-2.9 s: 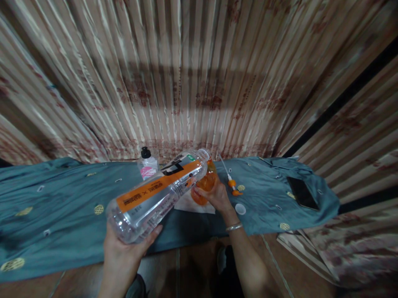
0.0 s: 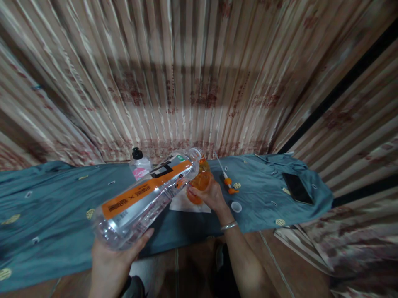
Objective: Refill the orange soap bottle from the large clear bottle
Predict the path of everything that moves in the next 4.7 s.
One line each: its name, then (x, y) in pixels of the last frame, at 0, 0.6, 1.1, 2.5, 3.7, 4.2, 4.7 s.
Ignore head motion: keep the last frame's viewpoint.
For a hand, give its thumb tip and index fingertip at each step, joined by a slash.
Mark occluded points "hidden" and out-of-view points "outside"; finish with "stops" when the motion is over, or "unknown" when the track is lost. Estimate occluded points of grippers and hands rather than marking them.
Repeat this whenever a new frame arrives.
left hand: (147, 226)/(129, 207) (150, 232)/(133, 218) (150, 228)/(135, 211) (148, 223)/(132, 210) (147, 230)/(134, 216) unknown

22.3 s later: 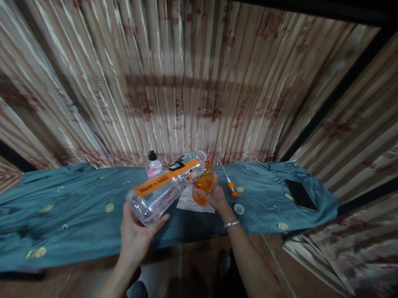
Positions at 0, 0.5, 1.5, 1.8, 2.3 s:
right hand: (194, 190)/(207, 170) (222, 170)/(214, 170) unknown

